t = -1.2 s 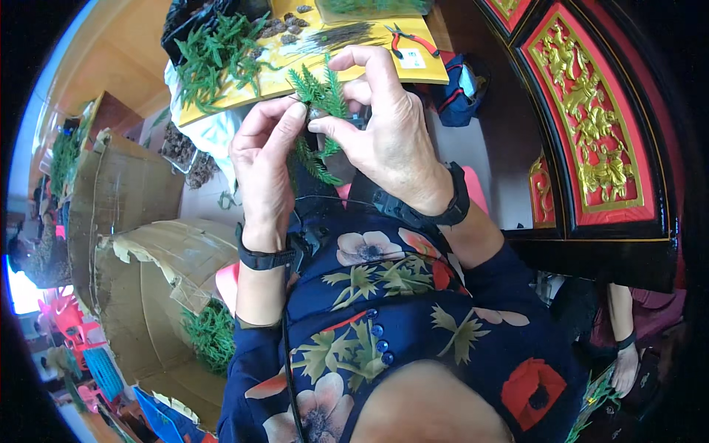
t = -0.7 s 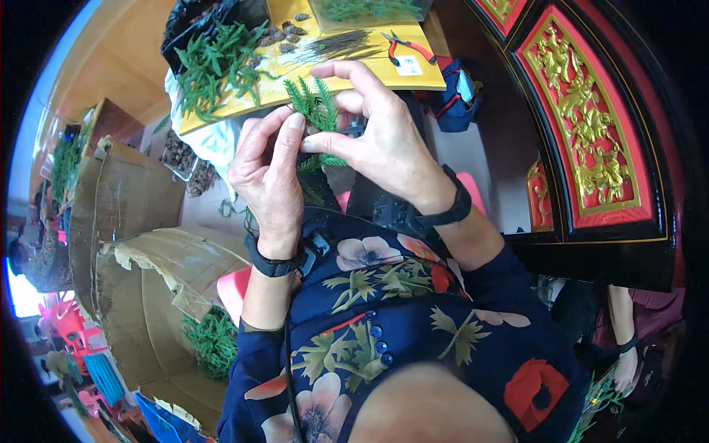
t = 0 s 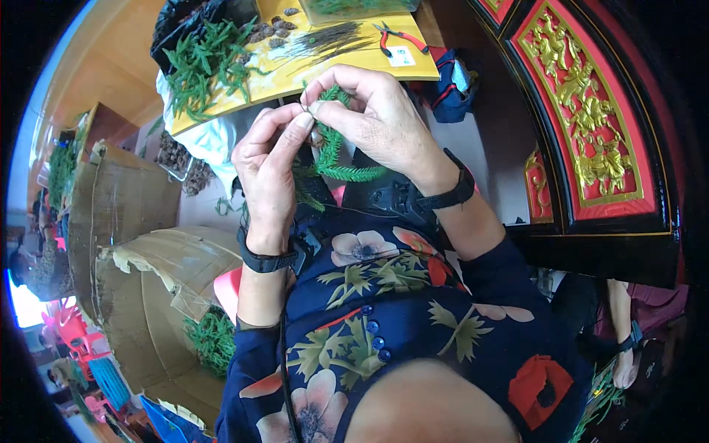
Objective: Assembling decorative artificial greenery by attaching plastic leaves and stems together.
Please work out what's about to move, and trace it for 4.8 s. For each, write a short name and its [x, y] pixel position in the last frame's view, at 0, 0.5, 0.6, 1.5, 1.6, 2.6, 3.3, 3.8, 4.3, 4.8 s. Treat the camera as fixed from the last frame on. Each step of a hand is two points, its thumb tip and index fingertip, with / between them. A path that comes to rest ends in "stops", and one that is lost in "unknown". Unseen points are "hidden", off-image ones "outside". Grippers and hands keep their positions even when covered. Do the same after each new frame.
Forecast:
green pine sprig with pinecone: [329, 144] [311, 183] [313, 185] [297, 155] [295, 151] [279, 168] [270, 191] [264, 147] [271, 193] [275, 150]
red-handled needle-nose pliers: [395, 39] [395, 39] [395, 39] [395, 40] [398, 37] [328, 72] [310, 121] [303, 106] [305, 122] [314, 103]
left hand: [305, 121]/[307, 111] [304, 137]/[311, 132] [309, 143]/[315, 140] [283, 113]/[287, 108] [280, 114]/[282, 110] [263, 122]/[272, 117] [256, 149]/[278, 131] [248, 116]/[251, 111] [256, 138]/[277, 129] [262, 114]/[256, 108]
right hand: [317, 111]/[313, 107] [326, 129]/[317, 121] [327, 130]/[320, 122] [392, 48]/[414, 37] [383, 51]/[410, 39] [347, 84]/[327, 64] [342, 127]/[305, 108] [318, 121]/[319, 99] [321, 135]/[304, 101] [330, 116]/[332, 94]

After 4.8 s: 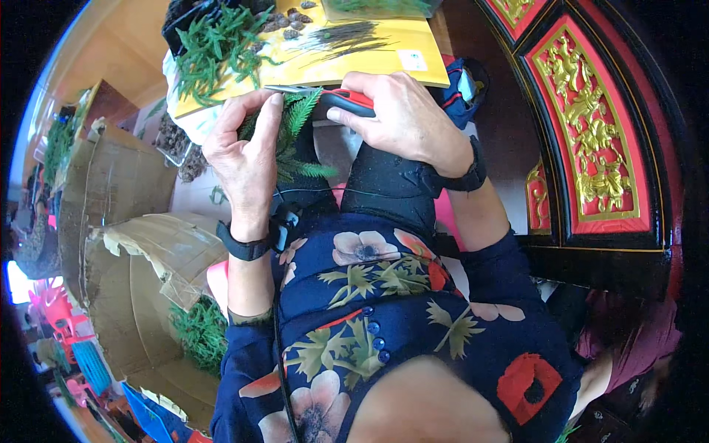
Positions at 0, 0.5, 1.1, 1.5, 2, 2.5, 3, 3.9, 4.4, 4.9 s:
green pine sprig with pinecone: [288, 142] [291, 173] [302, 126] [290, 134] [288, 132] [286, 135] [261, 140] [265, 122] [269, 125] [268, 127]
red-handled needle-nose pliers: [335, 99] [337, 98] [341, 96] [334, 100] [333, 101] [327, 103] [284, 83] [292, 79] [297, 84] [295, 86]
left hand: [278, 104]/[273, 96] [277, 116]/[287, 106] [290, 108]/[288, 103] [275, 105]/[274, 101] [273, 104]/[272, 98] [272, 105]/[269, 96] [243, 105]/[250, 102] [246, 99]/[243, 87] [247, 100]/[244, 90] [249, 101]/[247, 92]
right hand: [346, 113]/[349, 92] [351, 103]/[341, 75] [348, 115]/[356, 100] [338, 117]/[355, 101] [335, 125]/[353, 110] [330, 123]/[346, 110] [299, 79]/[293, 61] [299, 103]/[293, 78] [304, 108]/[308, 87] [300, 108]/[302, 80]

